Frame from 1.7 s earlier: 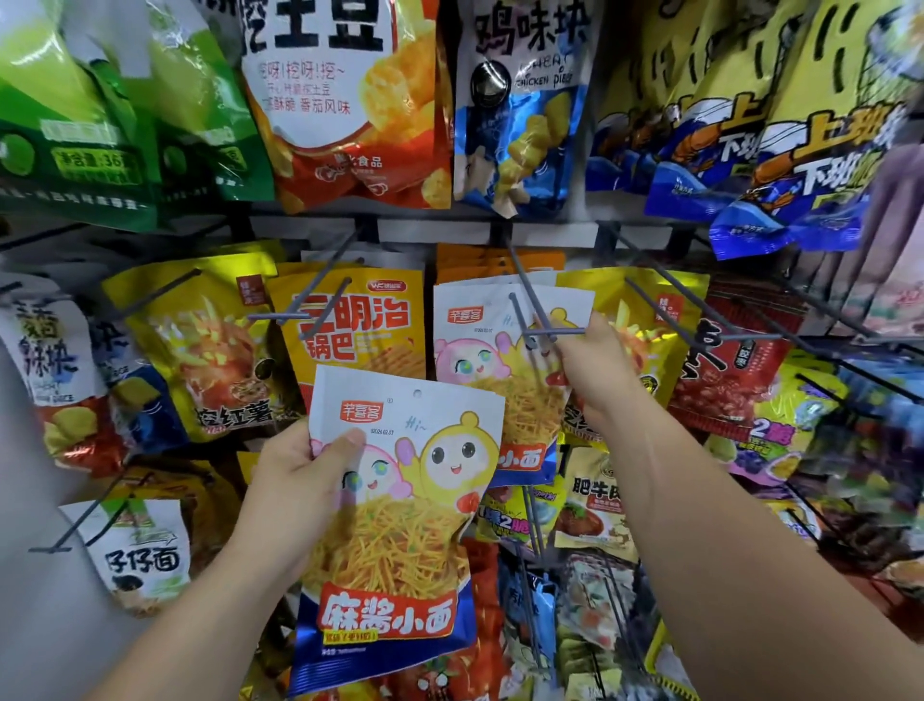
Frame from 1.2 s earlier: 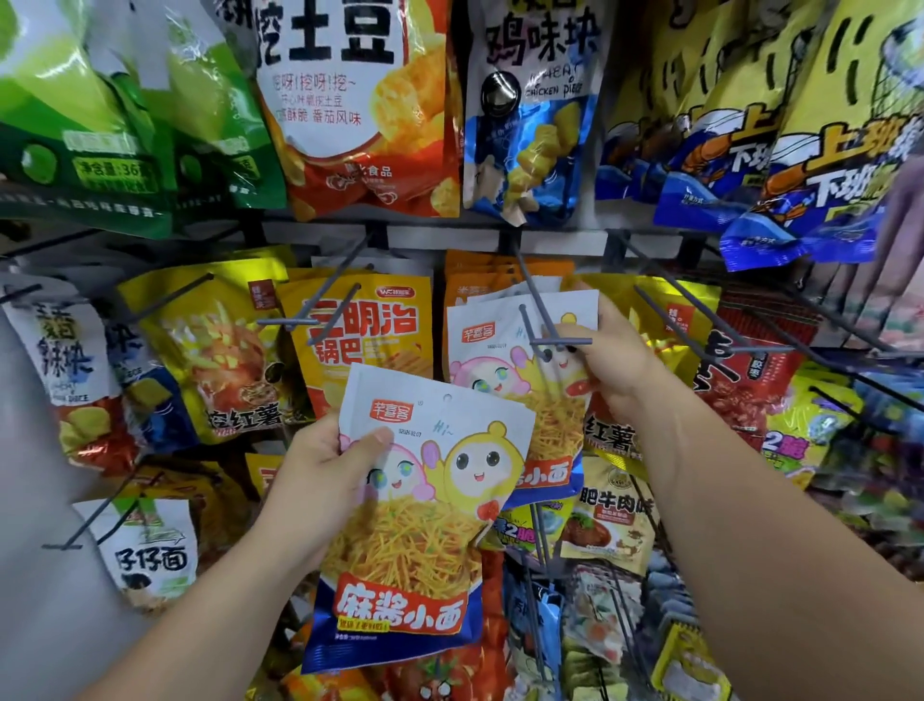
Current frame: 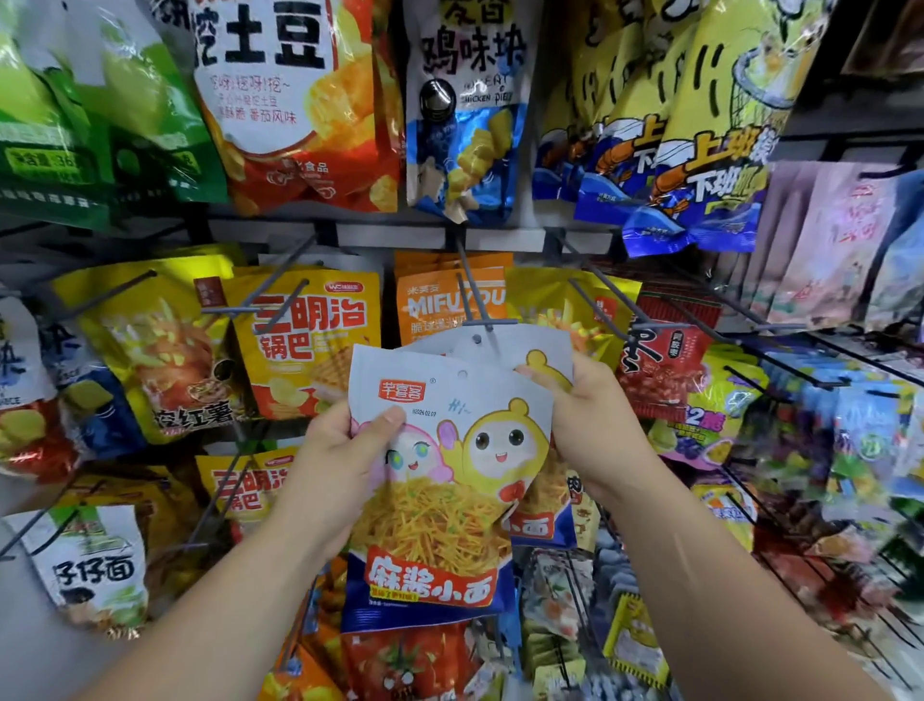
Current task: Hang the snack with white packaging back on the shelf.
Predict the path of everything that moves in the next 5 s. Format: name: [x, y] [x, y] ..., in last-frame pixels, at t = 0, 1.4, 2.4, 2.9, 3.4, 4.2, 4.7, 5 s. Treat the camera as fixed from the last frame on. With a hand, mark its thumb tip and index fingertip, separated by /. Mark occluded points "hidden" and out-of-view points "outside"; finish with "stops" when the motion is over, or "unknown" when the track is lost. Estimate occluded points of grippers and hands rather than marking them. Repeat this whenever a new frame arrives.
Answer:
white noodle snack packet with blue bottom: [437, 489] [455, 529] [388, 557] [172, 578] outside outside outside outside
white noodle snack packet with blue bottom: [537, 419] [522, 378] hidden hidden hidden hidden hidden hidden
gold sweet potato snack packet: [570, 318] [563, 344] [584, 467] [371, 481] [201, 452] [84, 442] [129, 405] [164, 364]
left hand: [396, 413]/[405, 393] [419, 418]/[425, 404] [360, 445]/[368, 432] [135, 475]/[146, 455] outside outside outside outside
right hand: [519, 366]/[501, 350] [589, 324]/[587, 343] [667, 391]/[647, 412] [419, 371]/[433, 418] [173, 350]/[242, 389] [64, 300]/[99, 353] [125, 283]/[127, 314] [162, 271]/[170, 297]

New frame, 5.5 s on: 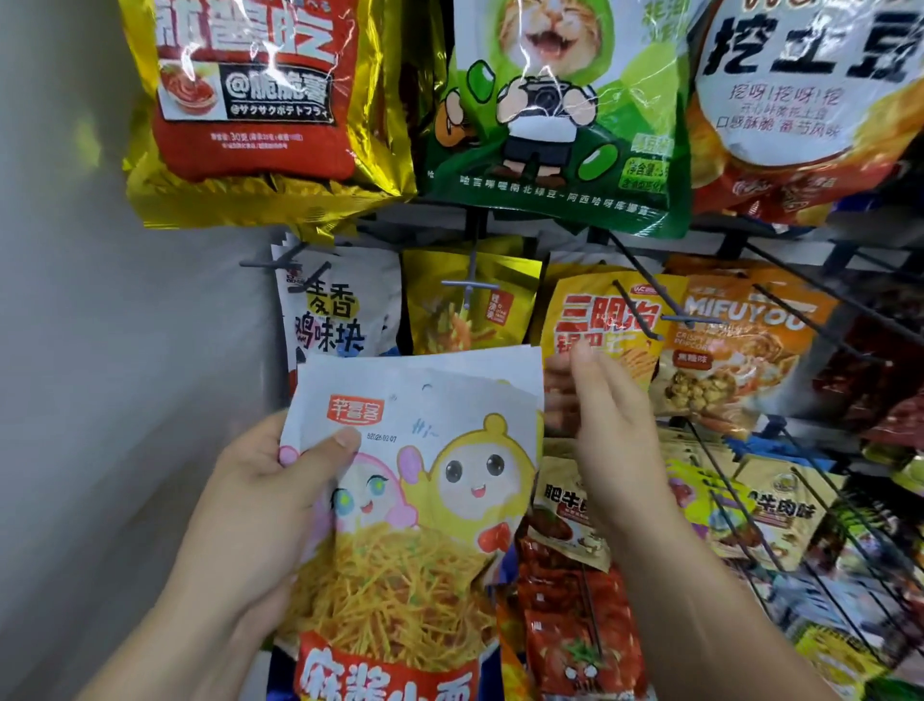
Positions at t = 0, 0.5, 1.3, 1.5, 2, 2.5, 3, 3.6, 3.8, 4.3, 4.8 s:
white noodle snack packet with blue bottom: [404, 542] [667, 589] outside outside outside outside outside outside outside outside outside
white noodle snack packet with green bottom: hidden hidden [885, 659] [910, 644] [859, 557] [872, 540] [907, 566] outside outside outside outside
left hand: [350, 438]/[366, 414] [538, 451]/[541, 429] [857, 511]/[853, 516] [861, 500]/[872, 505] [834, 418]/[823, 427] [830, 416]/[849, 425] [854, 437]/[871, 445] [902, 426]/outside [869, 420]/outside [860, 413]/[899, 421] [873, 430]/[865, 427]
right hand: [573, 342]/[541, 368] [646, 486]/[653, 474] outside outside outside outside outside outside outside outside [923, 341]/[904, 355]

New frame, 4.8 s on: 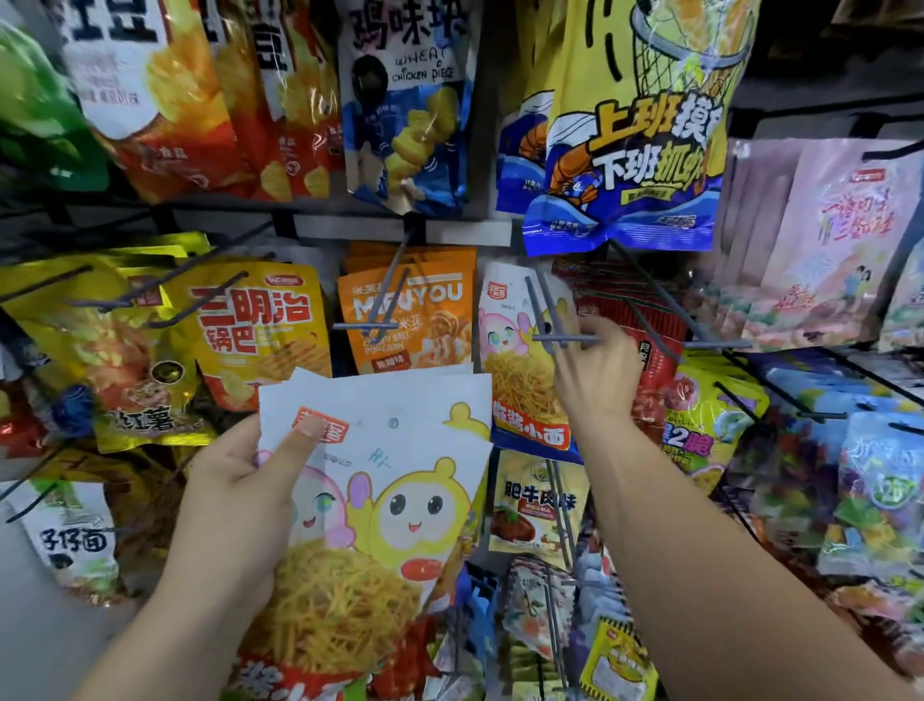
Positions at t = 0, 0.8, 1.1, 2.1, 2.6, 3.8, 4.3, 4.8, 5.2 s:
white noodle snack packet with blue bottom: [523, 361] [524, 326] [524, 326] [524, 326] [524, 326] [524, 326] hidden hidden hidden
white noodle snack packet with green bottom: [361, 549] [457, 538] [469, 530] [537, 518] [548, 466] [513, 373] [518, 358] [522, 344] [527, 324]
white noodle snack packet with blue bottom: hidden hidden hidden [413, 511] [384, 521] [360, 517] [369, 505] [379, 489] [450, 505]
white noodle snack packet with blue bottom: hidden hidden hidden [367, 390] [332, 381] [299, 388] [336, 381] [371, 374] [411, 386]
left hand: [315, 410]/[336, 407] [418, 409]/[425, 401] [404, 405]/[425, 396] [358, 398]/[369, 385] [323, 400]/[335, 387] [278, 408]/[293, 399] unknown
right hand: [561, 317]/[562, 333] [520, 444]/[521, 424] [538, 437]/[531, 420] [590, 404]/[596, 430] [598, 349]/[601, 361] [573, 315]/[576, 324] unknown

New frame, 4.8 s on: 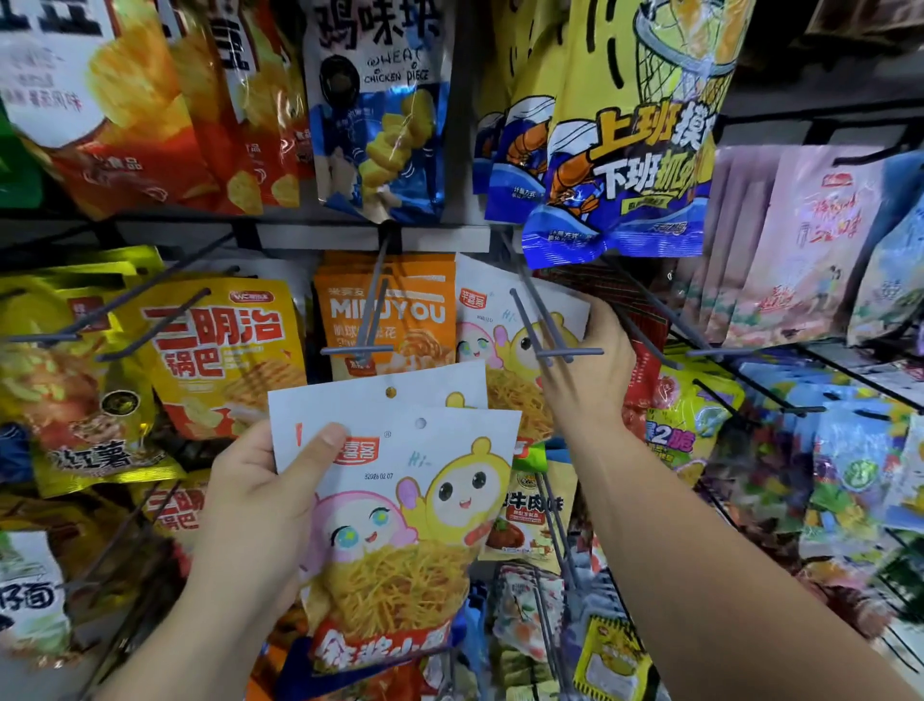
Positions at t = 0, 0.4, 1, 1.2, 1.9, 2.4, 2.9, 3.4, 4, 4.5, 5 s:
white noodle snack packet with green bottom: [513, 354] [531, 339] [531, 339] [531, 339] [531, 339] [531, 339] hidden hidden hidden hidden hidden
white noodle snack packet with blue bottom: [397, 538] [485, 555] [579, 553] [576, 540] [587, 515] [549, 455] [507, 373] [554, 347] stops
white noodle snack packet with blue bottom: [361, 397] [402, 406] [380, 528] [373, 528] [366, 526] [346, 519] [377, 526] [439, 531] [522, 467] [524, 455] [523, 452]
left hand: [339, 425]/[349, 410] [389, 428]/[388, 420] [338, 408]/[370, 419] [311, 421]/[345, 427] [289, 410]/[330, 426] [249, 411]/[292, 428] [292, 416]/[328, 429] [374, 407]/[408, 423] [463, 359]/[491, 358] [472, 344]/[495, 347] [470, 342]/[486, 345]
right hand: [543, 331]/[569, 315] [528, 425]/[525, 429] [585, 405]/[571, 402] [595, 389]/[579, 391] [609, 366]/[593, 359] [583, 337]/[577, 359] [557, 307]/[569, 336] [572, 371]/[574, 352] [599, 371]/[585, 368] [589, 360]/[578, 355] [586, 360]/[577, 368]

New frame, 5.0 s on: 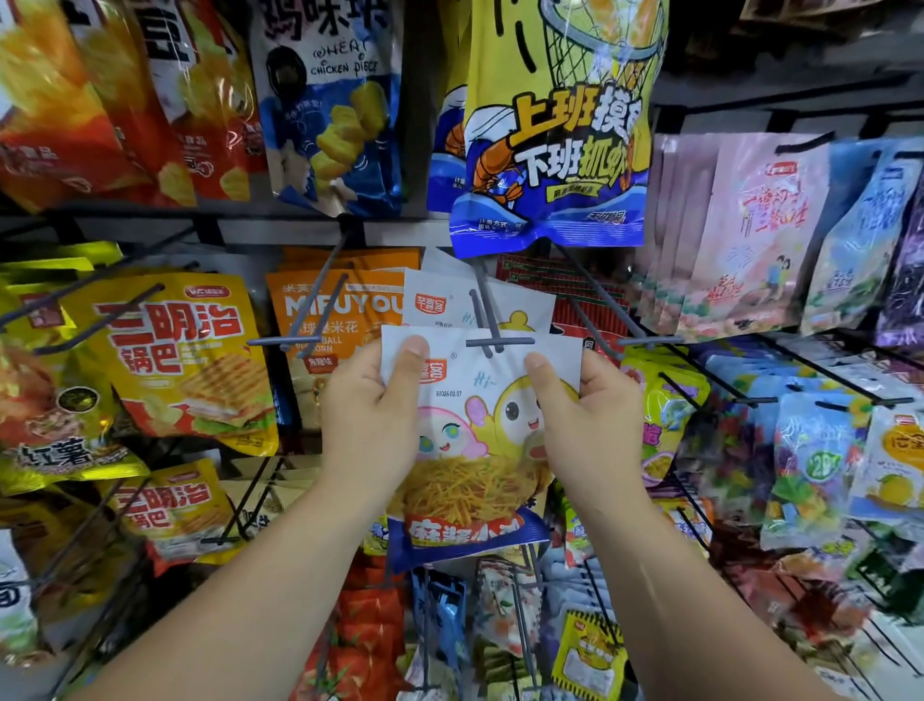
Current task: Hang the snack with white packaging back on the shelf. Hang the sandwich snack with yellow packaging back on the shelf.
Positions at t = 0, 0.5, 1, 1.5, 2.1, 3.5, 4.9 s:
white noodle snack packet with blue bottom: [474, 445] [458, 392] [460, 388] [471, 386] stops
yellow sandwich rice crust packet: [185, 358] [185, 358] [185, 358] [185, 358] [178, 366] [87, 469] [249, 482]
left hand: [413, 334]/[433, 337] [418, 290]/[414, 328] [336, 394]/[323, 399] [127, 383]/[88, 364] [107, 352]/[92, 314] outside/[38, 386] unknown
right hand: [534, 351]/[526, 360] [466, 425]/[475, 372] [424, 435]/[438, 381] [234, 408]/[259, 354] [201, 311]/[213, 303] [138, 375]/[120, 370] [278, 388]/[267, 392]

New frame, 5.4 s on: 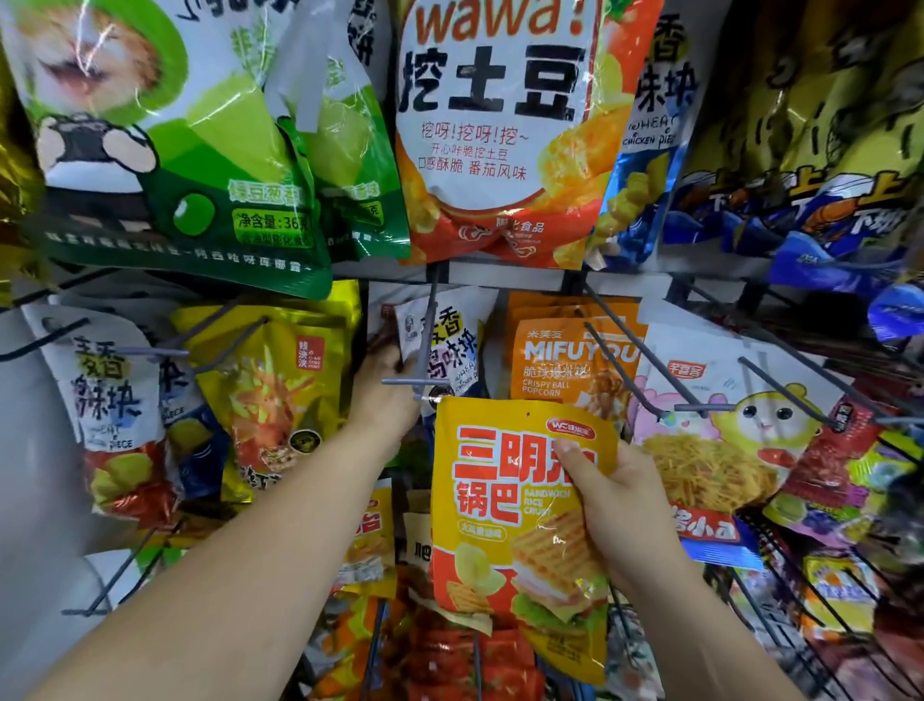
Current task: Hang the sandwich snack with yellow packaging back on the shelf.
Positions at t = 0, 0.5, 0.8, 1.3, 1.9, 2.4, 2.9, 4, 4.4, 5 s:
yellow sandwich rice crust packet: [523, 532] [529, 557] [542, 582] [540, 613] [394, 625] [252, 613] [222, 600] [284, 577] [342, 608] outside
white and blue wheat chicken snack packet: [445, 358] [404, 460] [386, 526] [343, 620] [106, 638] outside [9, 502] [109, 441] [76, 440] [76, 440]
left hand: [414, 371]/[399, 370] [373, 386]/[398, 389] [351, 422]/[385, 432] [269, 501]/[315, 505] [22, 520]/[73, 553] outside outside [29, 391]/[41, 397] [200, 526]/[184, 514] [348, 651]/[354, 645]
right hand: [561, 438]/[545, 443] [570, 461]/[558, 468] [565, 477]/[554, 490] [553, 495]/[543, 508] [396, 500]/[391, 513] [286, 482]/[268, 499] [256, 478]/[245, 492] [316, 461]/[310, 471] [367, 498]/[360, 508] [421, 635]/[416, 649]

